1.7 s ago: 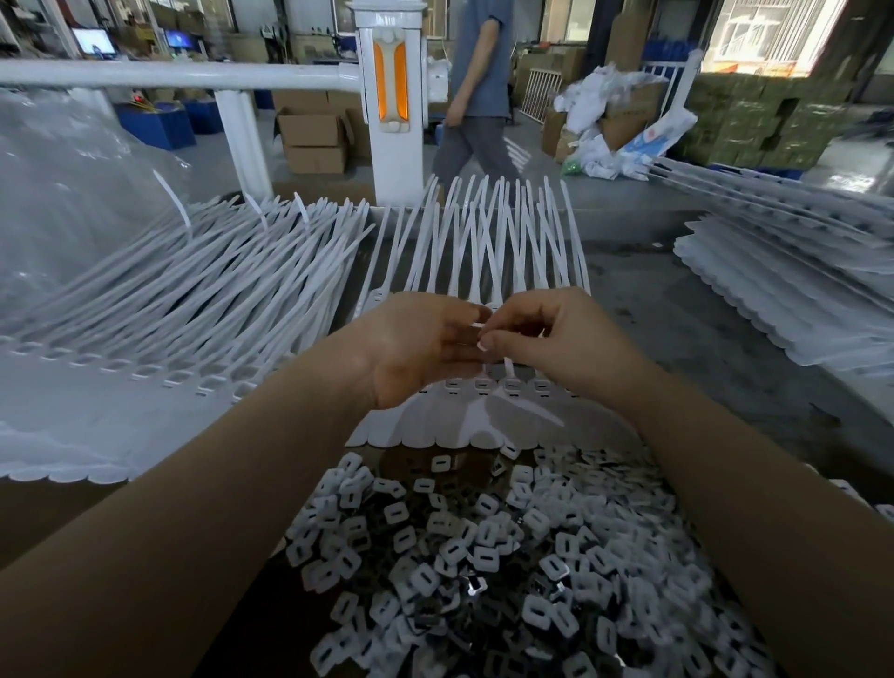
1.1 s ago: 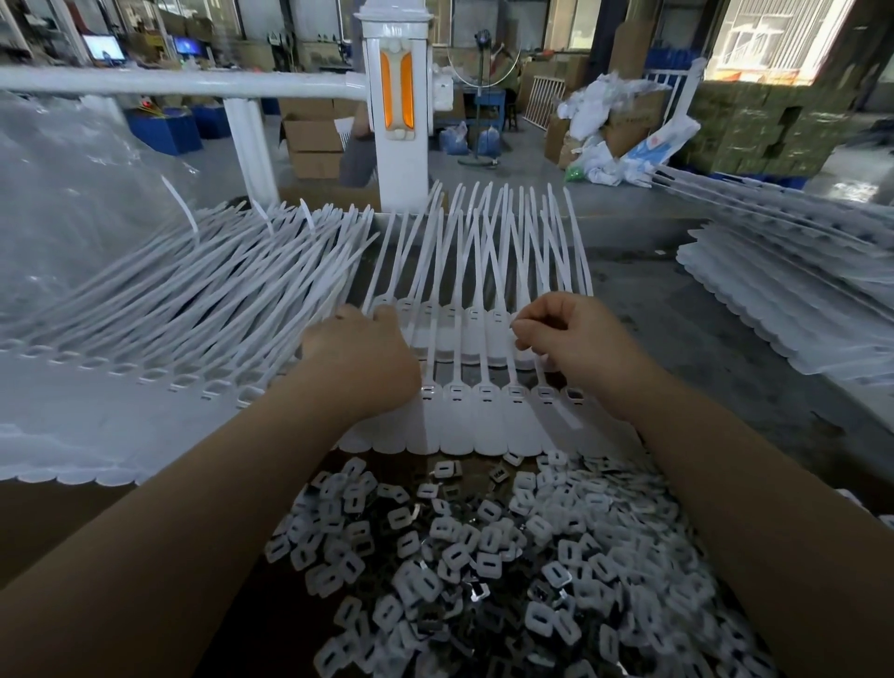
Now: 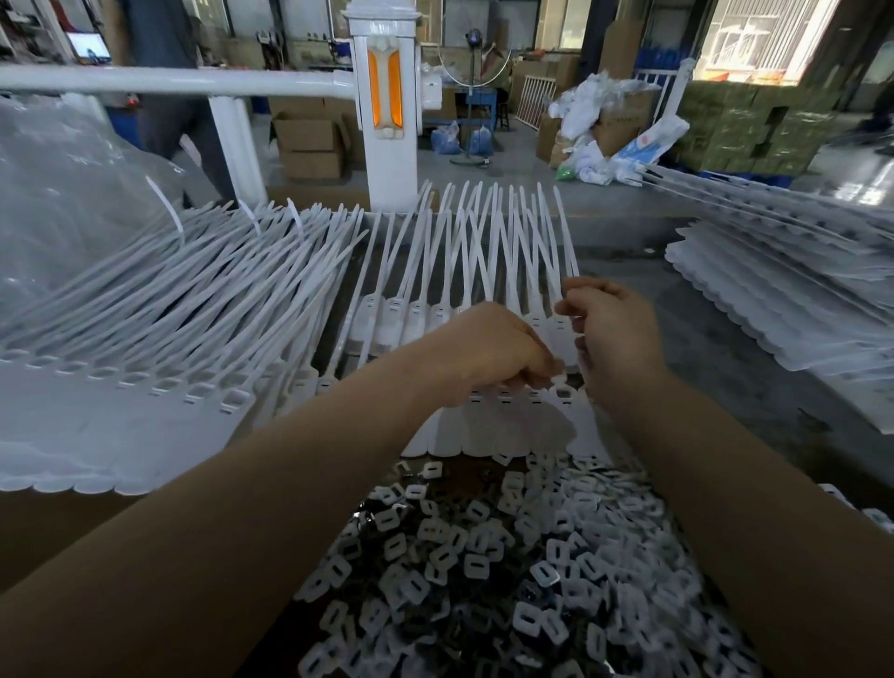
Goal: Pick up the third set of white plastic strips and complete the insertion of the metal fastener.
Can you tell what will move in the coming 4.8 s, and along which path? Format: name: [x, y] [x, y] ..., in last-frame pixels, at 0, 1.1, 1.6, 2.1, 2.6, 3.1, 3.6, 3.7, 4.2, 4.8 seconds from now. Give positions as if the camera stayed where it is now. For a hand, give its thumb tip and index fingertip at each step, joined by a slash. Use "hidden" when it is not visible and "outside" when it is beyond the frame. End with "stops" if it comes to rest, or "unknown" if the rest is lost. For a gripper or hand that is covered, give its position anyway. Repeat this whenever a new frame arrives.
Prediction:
small metal fastener: hidden hidden hidden hidden hidden [498, 491] [511, 387] [507, 370] [506, 352] hidden
left hand: [556, 367]/[544, 373] [563, 382]/[543, 379] [572, 383]/[542, 382] [550, 396]/[554, 385] [471, 487]/[475, 452] [502, 478]/[507, 460] [510, 384]/[503, 383] [503, 361]/[502, 366] [501, 349]/[500, 350] [593, 385]/[572, 383]
right hand: [573, 300]/[564, 283] [571, 300]/[564, 288] [572, 301]/[562, 288] [574, 302]/[563, 286] [575, 304]/[563, 288] [577, 302]/[566, 286] [573, 298]/[564, 283] [568, 287]/[559, 280] [538, 284]/[526, 290] [615, 298]/[608, 289]

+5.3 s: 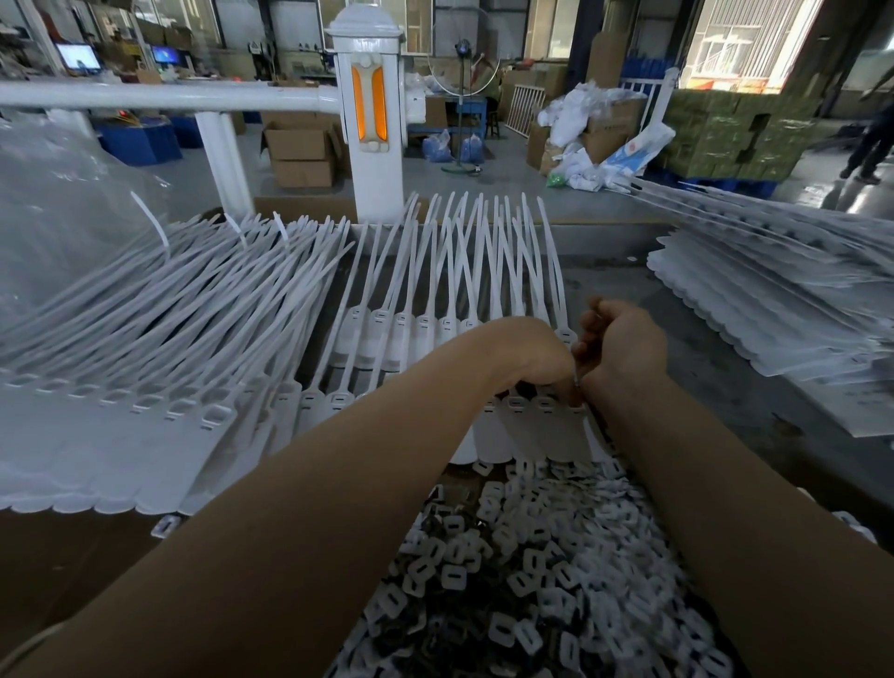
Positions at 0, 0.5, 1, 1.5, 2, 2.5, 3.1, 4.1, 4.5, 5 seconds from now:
left hand: [577, 390]/[554, 381] [561, 386]/[566, 384] [541, 390]/[584, 385] [538, 386]/[580, 385] [531, 388]/[575, 391] [529, 402]/[582, 394] [548, 391]/[573, 386] [539, 396]/[535, 399] [568, 384]/[557, 392] [563, 379]/[558, 384]

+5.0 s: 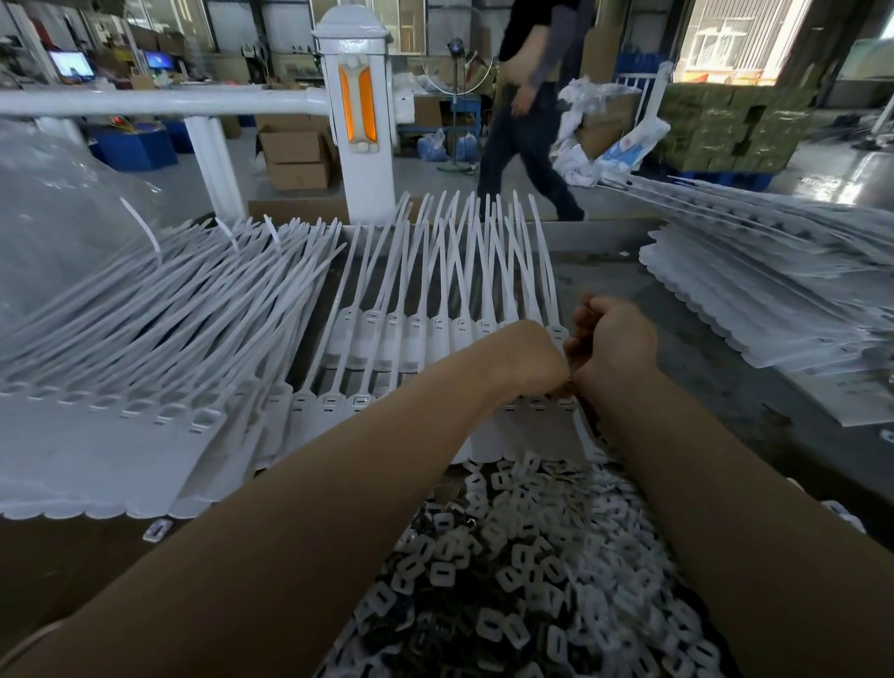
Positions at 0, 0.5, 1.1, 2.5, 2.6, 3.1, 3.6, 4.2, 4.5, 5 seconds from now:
set of white plastic strips: [440, 396] [440, 396] [440, 396] [448, 343] [448, 332] [437, 331] [436, 321] [440, 314] [439, 302] [420, 301]
left hand: [554, 376]/[548, 381] [566, 393]/[530, 379] [532, 405]/[521, 357] [421, 448]/[422, 344] [419, 436]/[420, 330] [428, 424]/[425, 339] [424, 424]/[419, 330] [429, 392]/[423, 314] [422, 362]/[405, 305] [311, 372]/[249, 321]
right hand: [584, 307]/[575, 297] [583, 307]/[574, 298] [582, 306]/[572, 299] [573, 279]/[571, 281] [572, 277]/[576, 265] [554, 316]/[551, 266] [566, 304]/[566, 254] [538, 307]/[549, 265] [453, 382]/[444, 328] [457, 363]/[446, 332]

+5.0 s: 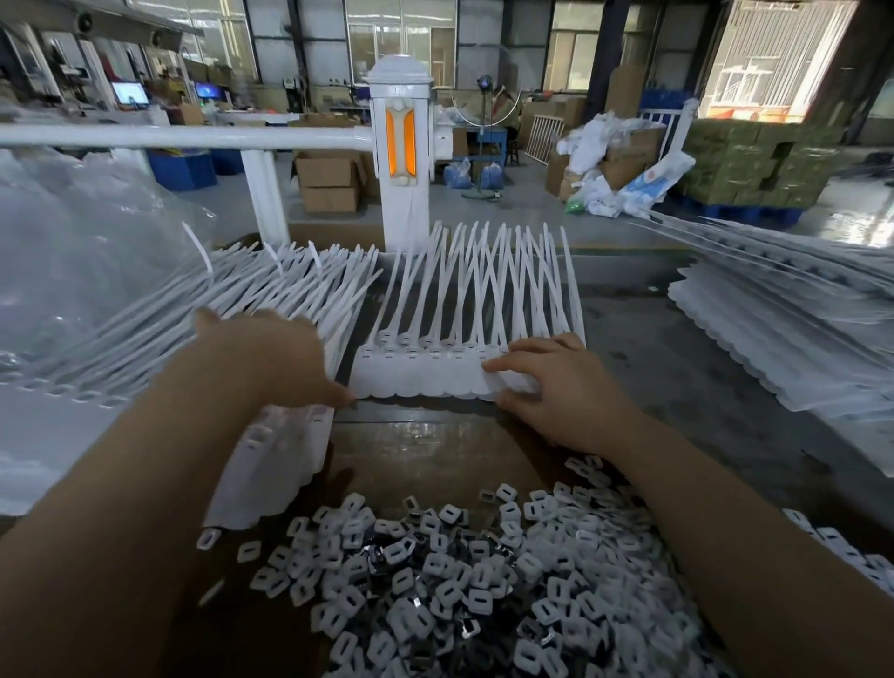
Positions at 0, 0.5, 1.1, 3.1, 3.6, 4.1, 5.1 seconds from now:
set of white plastic strips: [147, 366] [147, 366] [173, 386] [307, 394] [314, 392] [329, 374] [447, 315]
left hand: [355, 390]/[298, 339] [310, 375]/[275, 364] [315, 439]/[269, 428] unknown
right hand: [492, 389]/[481, 358] [494, 374]/[477, 369] [496, 376]/[478, 375] [460, 390]/[464, 409] [470, 378]/[480, 392] [477, 338]/[483, 363] [605, 313]/[595, 320]

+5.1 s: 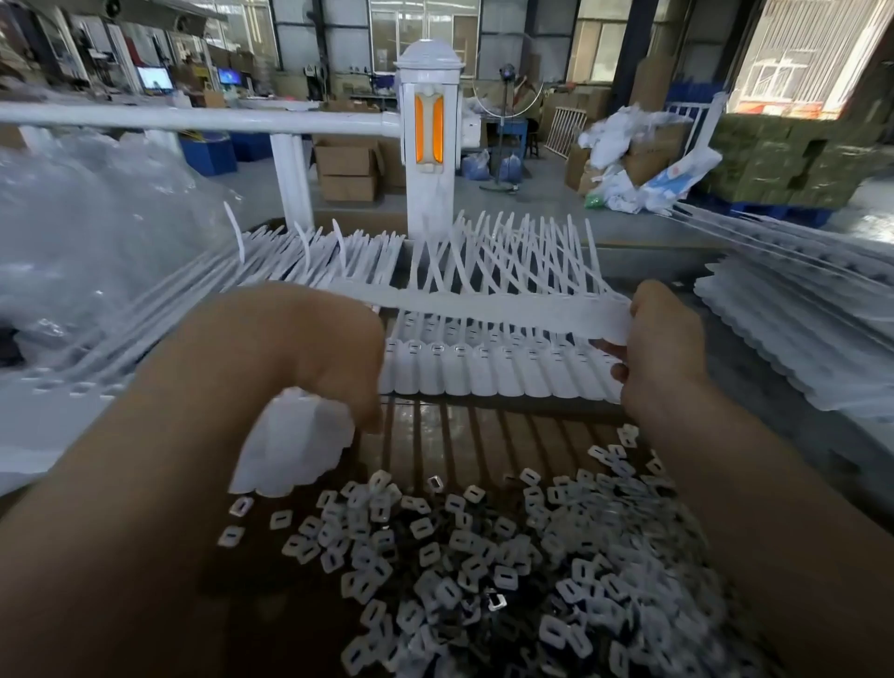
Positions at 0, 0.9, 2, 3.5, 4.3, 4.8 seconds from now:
set of white plastic strips: [475, 299] [486, 373] [500, 382] [501, 396] stops
small metal fastener: hidden hidden hidden [442, 376] [458, 369] [459, 367]
small metal fastener: hidden hidden hidden [471, 398] [469, 431] [469, 431]
left hand: [382, 424]/[357, 410] [454, 467]/[485, 366] [437, 466]/[496, 413] [441, 371]/[442, 379] [456, 364]/[454, 375] [453, 363]/[451, 375]
right hand: [632, 304]/[622, 310] [497, 369]/[475, 348] [476, 508]/[465, 494] [472, 395]/[476, 401] [466, 363]/[466, 372] [462, 367]/[462, 375]

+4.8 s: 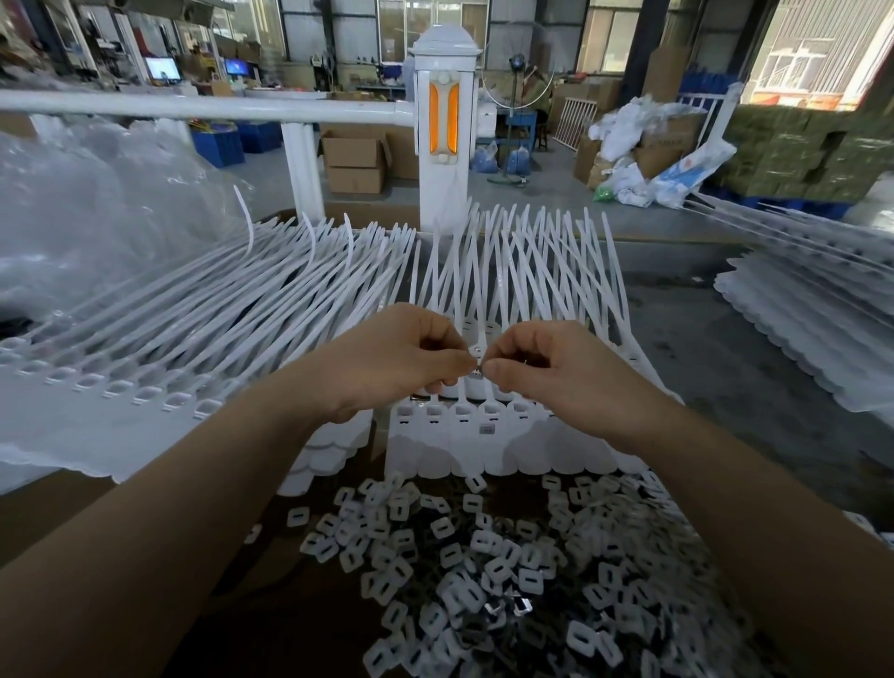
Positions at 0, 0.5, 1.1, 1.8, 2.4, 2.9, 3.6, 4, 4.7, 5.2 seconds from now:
small metal fastener: [478, 363] [409, 404] [408, 410] [409, 411] [408, 413] [410, 415] [409, 415] hidden hidden hidden
left hand: [472, 359]/[469, 371] [411, 388]/[398, 397] [412, 393]/[398, 398] [416, 397]/[397, 394] [411, 398]/[405, 399] [422, 408]/[408, 399] [408, 416]/[416, 411] [405, 420]/[417, 417] [485, 469]/[496, 465] [469, 495]/[489, 491]
right hand: [481, 363]/[482, 372] [484, 418]/[494, 414] stops

